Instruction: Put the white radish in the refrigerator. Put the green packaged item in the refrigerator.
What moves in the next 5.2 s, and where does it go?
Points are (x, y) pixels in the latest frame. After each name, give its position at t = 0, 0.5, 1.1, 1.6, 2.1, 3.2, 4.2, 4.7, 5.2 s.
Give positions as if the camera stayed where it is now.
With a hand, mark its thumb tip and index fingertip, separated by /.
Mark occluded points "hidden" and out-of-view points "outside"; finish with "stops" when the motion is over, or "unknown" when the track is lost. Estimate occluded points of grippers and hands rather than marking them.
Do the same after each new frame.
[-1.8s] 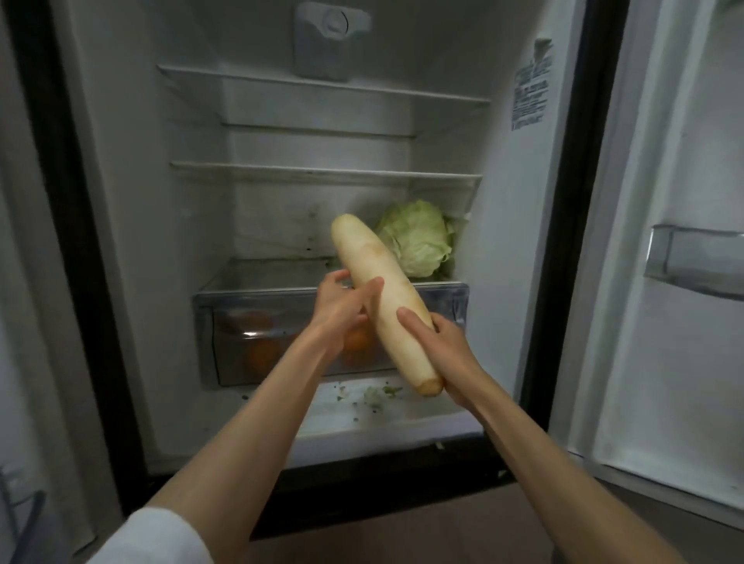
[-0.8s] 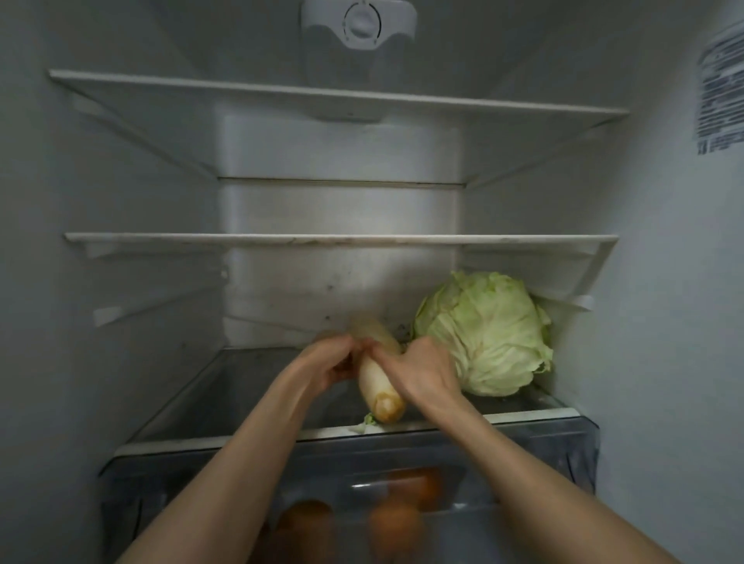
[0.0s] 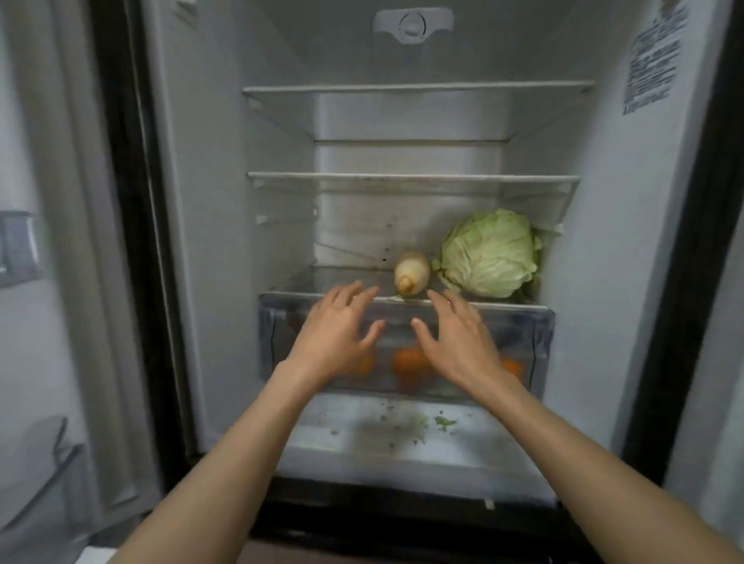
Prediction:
left hand: (383, 318)/(373, 283) outside unknown
right hand: (414, 316)/(431, 287) outside unknown

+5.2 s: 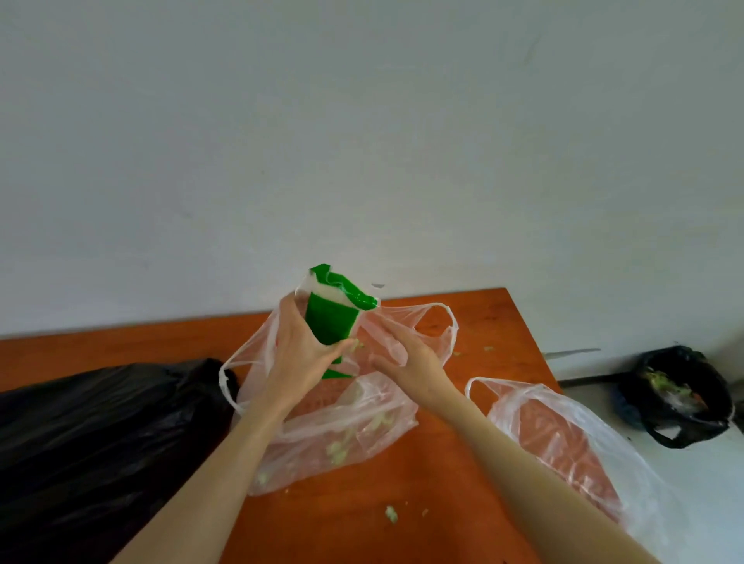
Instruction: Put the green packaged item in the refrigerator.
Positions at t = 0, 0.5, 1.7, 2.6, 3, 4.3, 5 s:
green packaged item: (332, 317) (309, 305) hidden hidden hidden hidden hidden
left hand: (363, 340)/(316, 293) (337, 325)/(285, 280) unknown
right hand: (364, 353)/(375, 312) (355, 338)/(354, 328) unknown

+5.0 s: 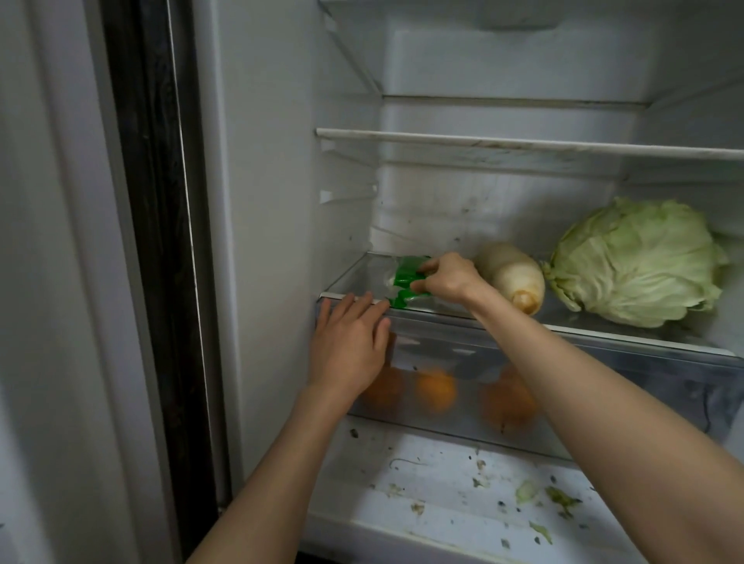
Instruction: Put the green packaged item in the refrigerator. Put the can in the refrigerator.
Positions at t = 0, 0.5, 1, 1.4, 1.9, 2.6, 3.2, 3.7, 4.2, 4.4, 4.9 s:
left hand: (385, 318)/(385, 297) (387, 316)/(388, 296) (391, 328)/(384, 295) (429, 527)/(409, 439) unknown
right hand: (413, 283)/(420, 271) (409, 264)/(420, 276) (434, 309)/(443, 275) (503, 525)/(508, 432) unknown

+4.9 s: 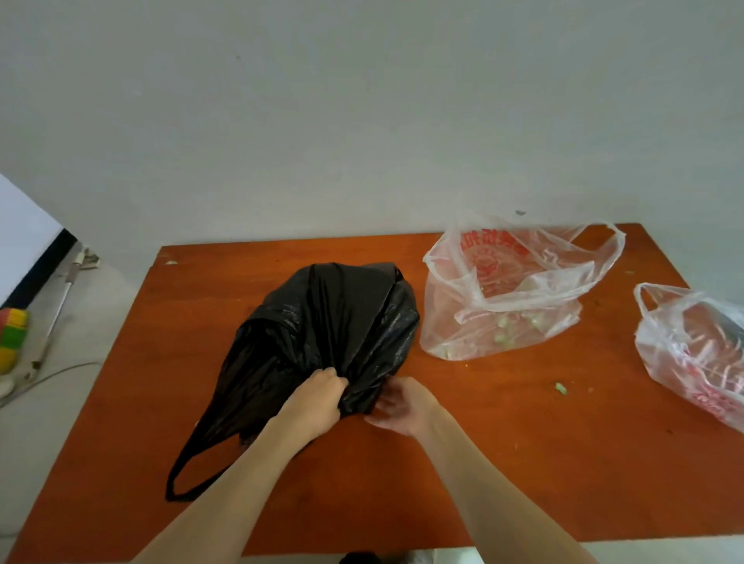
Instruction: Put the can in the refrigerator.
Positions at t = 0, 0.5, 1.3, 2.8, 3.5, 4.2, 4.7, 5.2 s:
black plastic bag: (320, 343) (341, 349) (421, 376) (454, 392) (434, 391) (439, 402) (442, 406) (443, 415)
left hand: (333, 397)/(346, 386) (379, 399)/(386, 390) (483, 260)/(477, 277) (470, 278)/(460, 290) (439, 321)/(434, 325) (430, 323)/(428, 339) (427, 296)/(435, 310) (411, 313)/(407, 308)
right hand: (377, 385)/(370, 382) (428, 392)/(421, 390) (534, 329)/(528, 343) (578, 366)/(577, 374) (579, 422)/(552, 422) (547, 423)/(540, 436) (547, 372)/(531, 390) (573, 406)/(587, 429)

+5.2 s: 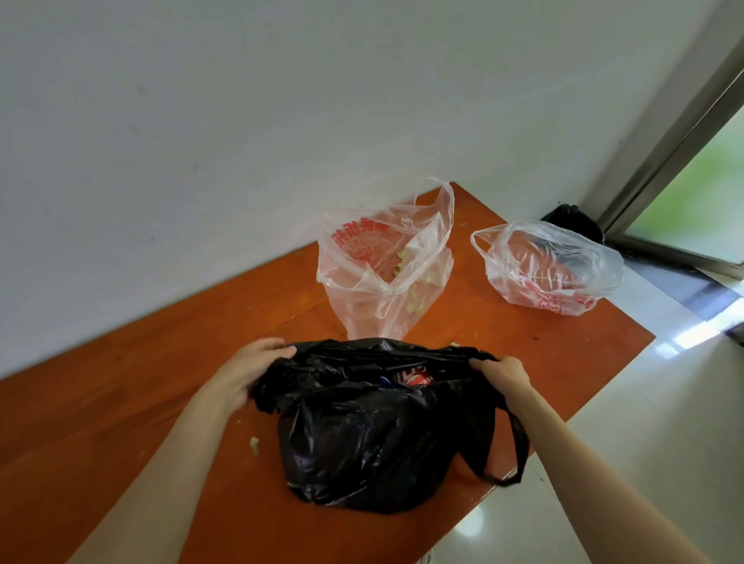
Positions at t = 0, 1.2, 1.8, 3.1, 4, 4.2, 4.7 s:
black plastic bag: (374, 428) (380, 472) (397, 436) (380, 432) stops
blue Pepsi can: (361, 407) (361, 407) (361, 407) (382, 377) (399, 393) (403, 420) hidden
red Coca-Cola can: (413, 378) (413, 378) (413, 378) (422, 359) (447, 379) (485, 411) hidden
left hand: (299, 351)/(294, 347) (376, 456)/(364, 380) (366, 370)/(365, 341) (385, 397)/(364, 373) (393, 410)/(360, 358) (402, 394)/(368, 342) (612, 462)/(573, 457)
right hand: (469, 359)/(486, 371) (416, 454)/(438, 384) (457, 412)/(461, 394) (416, 373)/(427, 352) (414, 394)/(429, 357) (441, 387)/(470, 347) outside

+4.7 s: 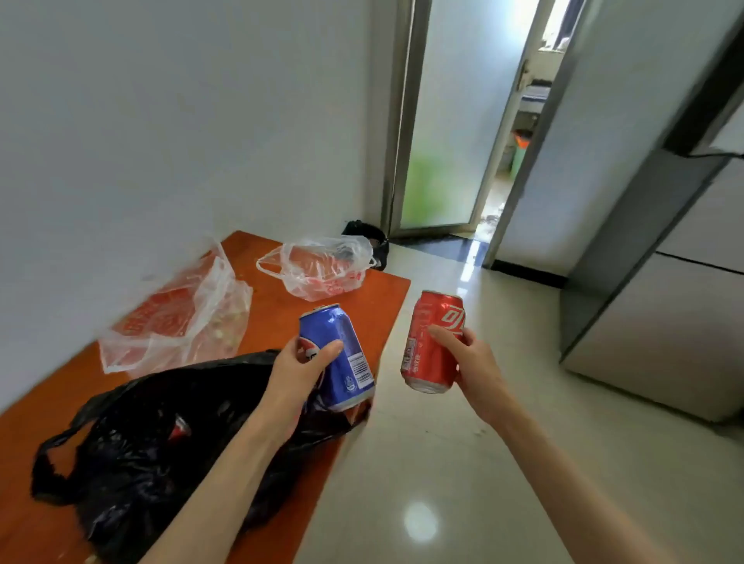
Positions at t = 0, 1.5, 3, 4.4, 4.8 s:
blue Pepsi can: (337, 357) outside outside outside outside
red Coca-Cola can: (434, 341) outside outside outside outside
left hand: (342, 344)/(322, 355) outside outside outside outside
right hand: (426, 330)/(430, 324) outside outside outside outside

